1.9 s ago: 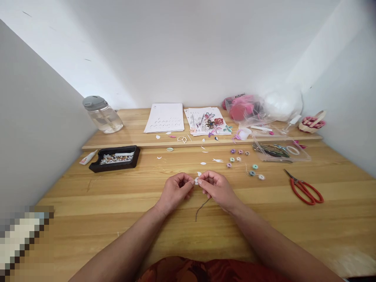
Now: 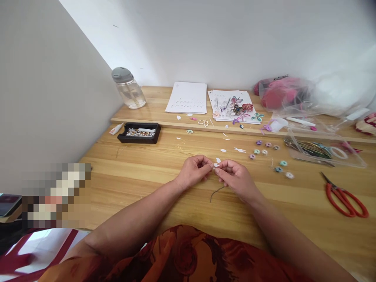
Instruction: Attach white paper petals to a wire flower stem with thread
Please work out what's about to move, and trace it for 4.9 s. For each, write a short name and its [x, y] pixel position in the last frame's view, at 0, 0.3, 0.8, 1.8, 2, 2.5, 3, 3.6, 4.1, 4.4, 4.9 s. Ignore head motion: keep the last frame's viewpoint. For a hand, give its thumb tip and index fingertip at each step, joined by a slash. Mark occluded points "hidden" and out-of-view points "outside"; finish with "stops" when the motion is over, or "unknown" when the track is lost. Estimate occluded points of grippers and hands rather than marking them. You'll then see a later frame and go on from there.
left hand: [216, 165]/[212, 168] [215, 165]/[212, 168] [215, 165]/[212, 168] [178, 139]/[178, 138] [180, 140]/[178, 139] [176, 132]/[173, 133] [192, 139]/[188, 144] [195, 150]/[189, 150] [203, 155]/[197, 155] [206, 160]/[201, 160] [210, 167]/[205, 165]

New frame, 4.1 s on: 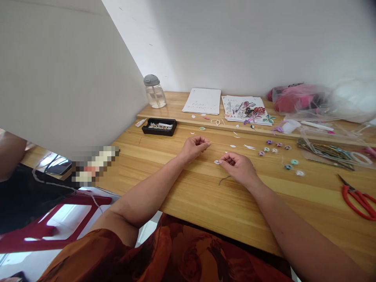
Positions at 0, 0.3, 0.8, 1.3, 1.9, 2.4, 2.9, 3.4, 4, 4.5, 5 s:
white paper petal piece on thin wire: [220, 161] [222, 158] [224, 157] [226, 153] [217, 160] [227, 151] [236, 147] [234, 146] [228, 151] [247, 142] [233, 148]
left hand: [213, 143]/[208, 145] [215, 147]/[211, 149] [219, 153]/[214, 154] [217, 151]/[214, 152] [217, 145]/[212, 147] [224, 153]/[220, 156] [221, 148]/[217, 152] [225, 153]/[220, 157] [228, 151]/[221, 156] [221, 146]/[213, 150] [219, 146]/[214, 151]
right hand: [219, 160]/[221, 163] [222, 157]/[221, 158] [221, 155]/[222, 157] [227, 152]/[226, 152] [217, 159]/[216, 161] [231, 152]/[229, 151] [239, 148]/[238, 146] [238, 148]/[237, 146] [233, 152]/[232, 151] [247, 143]/[248, 142] [235, 149]/[234, 148]

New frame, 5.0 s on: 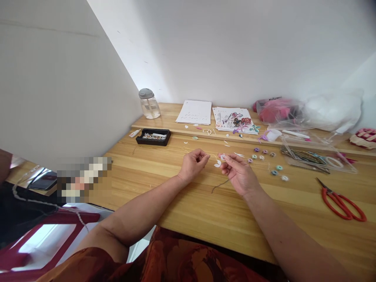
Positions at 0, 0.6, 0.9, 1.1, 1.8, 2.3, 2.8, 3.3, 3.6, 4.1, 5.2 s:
white paper petal piece on thin wire: [223, 157] [227, 158] [226, 159] [218, 163] [224, 161] [216, 166] [220, 162] [224, 160] [220, 164] [217, 165] [214, 166]
left hand: [210, 156]/[206, 160] [210, 160]/[207, 163] [203, 149]/[201, 150] [213, 160]/[212, 157] [210, 162]/[207, 164] [211, 157]/[212, 157] [214, 164]/[210, 166] [204, 153]/[204, 158] [206, 154]/[209, 156] [207, 157]/[214, 163] [214, 164]/[211, 165]
right hand: [224, 158]/[223, 157] [230, 159]/[229, 159] [228, 159]/[226, 160] [220, 164]/[219, 165] [225, 161]/[225, 163] [218, 166]/[218, 167] [221, 162]/[221, 163] [225, 159]/[225, 160] [221, 163]/[221, 164] [218, 164]/[218, 166] [214, 165]/[214, 166]

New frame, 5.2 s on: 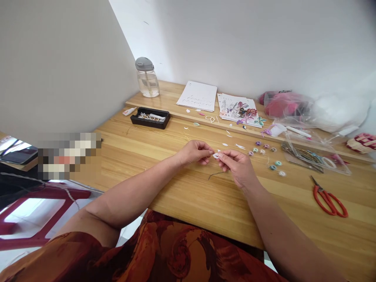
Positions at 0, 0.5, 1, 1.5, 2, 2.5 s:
white paper petal piece on thin wire: [216, 155] [216, 154] [217, 154] [216, 152] [215, 153] [214, 147]
right hand: [217, 154]/[217, 156] [219, 153]/[217, 153] [217, 154]/[216, 152] [216, 155]/[217, 155] [219, 153]/[218, 154] [224, 149]/[222, 156]

